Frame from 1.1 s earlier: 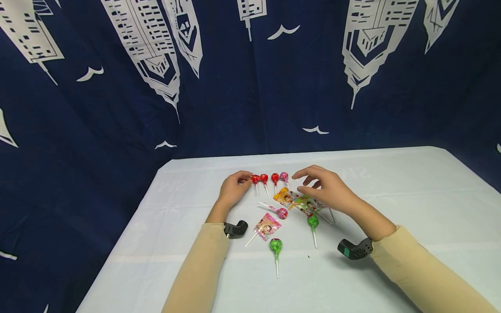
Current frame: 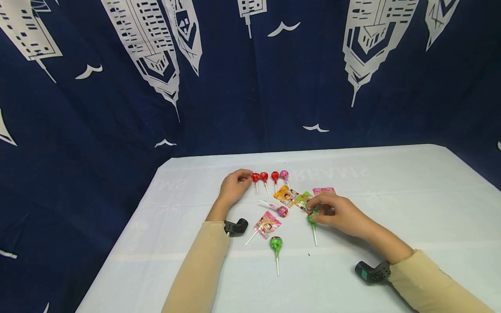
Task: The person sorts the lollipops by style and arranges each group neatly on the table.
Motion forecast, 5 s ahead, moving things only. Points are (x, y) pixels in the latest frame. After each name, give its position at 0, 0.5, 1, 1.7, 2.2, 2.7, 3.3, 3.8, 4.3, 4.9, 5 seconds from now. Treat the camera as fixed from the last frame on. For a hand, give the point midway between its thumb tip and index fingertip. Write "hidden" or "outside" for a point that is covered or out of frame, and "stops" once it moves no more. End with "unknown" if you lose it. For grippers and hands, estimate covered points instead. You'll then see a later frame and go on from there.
green round lollipop: (313, 223) (314, 222) (313, 221) (313, 220) (310, 211) (306, 190) (297, 173) (295, 171) (294, 175) stops
right hand: (315, 215) (317, 217) (317, 217) (316, 217) (314, 206) (309, 185) (299, 166) (298, 165) (297, 169) stops

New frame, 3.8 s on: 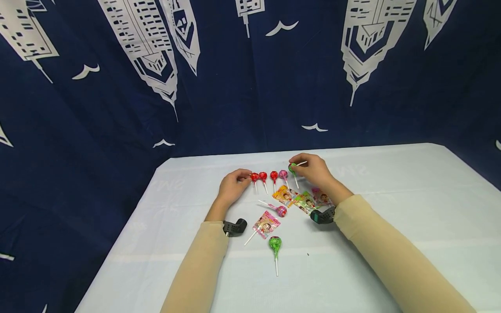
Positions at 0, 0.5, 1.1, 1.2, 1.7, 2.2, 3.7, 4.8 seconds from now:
right hand: (297, 165) (296, 169) (295, 170) (295, 170) (295, 170) (294, 169) (287, 204) (277, 238)

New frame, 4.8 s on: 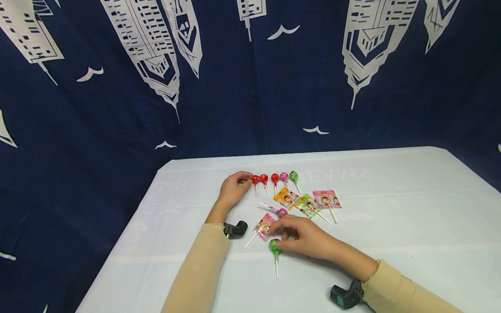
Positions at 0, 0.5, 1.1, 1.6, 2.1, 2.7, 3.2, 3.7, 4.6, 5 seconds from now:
green round lollipop: (276, 250) (275, 249) (276, 249) (275, 248) (275, 246) (278, 231) (303, 187) (305, 175) stops
right hand: (278, 240) (278, 245) (277, 246) (277, 244) (277, 241) (283, 226) (306, 182) (308, 170) stops

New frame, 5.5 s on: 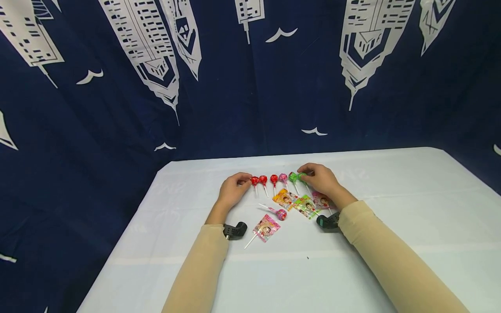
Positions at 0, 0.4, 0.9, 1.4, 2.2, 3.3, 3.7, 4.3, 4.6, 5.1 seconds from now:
right hand: (305, 174) (307, 171) (308, 168) (303, 171) (290, 197) (284, 213) stops

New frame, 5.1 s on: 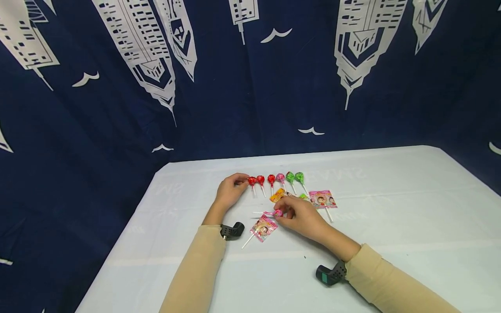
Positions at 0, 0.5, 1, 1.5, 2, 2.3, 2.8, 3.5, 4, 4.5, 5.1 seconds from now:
pink round lollipop: (276, 213) (278, 206) (286, 195) (299, 180) (310, 168) (312, 167) (311, 170) (308, 176) stops
left hand: (254, 180) (254, 180) (254, 180) (254, 180) (254, 180) (254, 180) (253, 180) (254, 179) (253, 180) (253, 179) (243, 174)
right hand: (281, 215) (283, 207) (291, 192) (303, 177) (312, 164) (315, 163) (314, 166) (311, 171) (312, 171) (313, 171) (315, 177)

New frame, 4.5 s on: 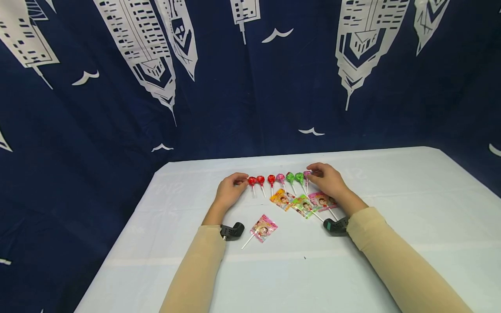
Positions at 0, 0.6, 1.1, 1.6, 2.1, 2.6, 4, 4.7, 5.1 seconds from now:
flat lollipop in pink wrapper: (264, 228) (264, 228) (264, 228) (264, 228) (263, 228) (264, 228) (247, 212) (242, 210) (242, 210)
left hand: (253, 179) (243, 175) (253, 190) (260, 216) (262, 224) (264, 225) (249, 210) (243, 210) (243, 210)
right hand: (313, 172) (316, 178) (308, 198) (308, 205) stops

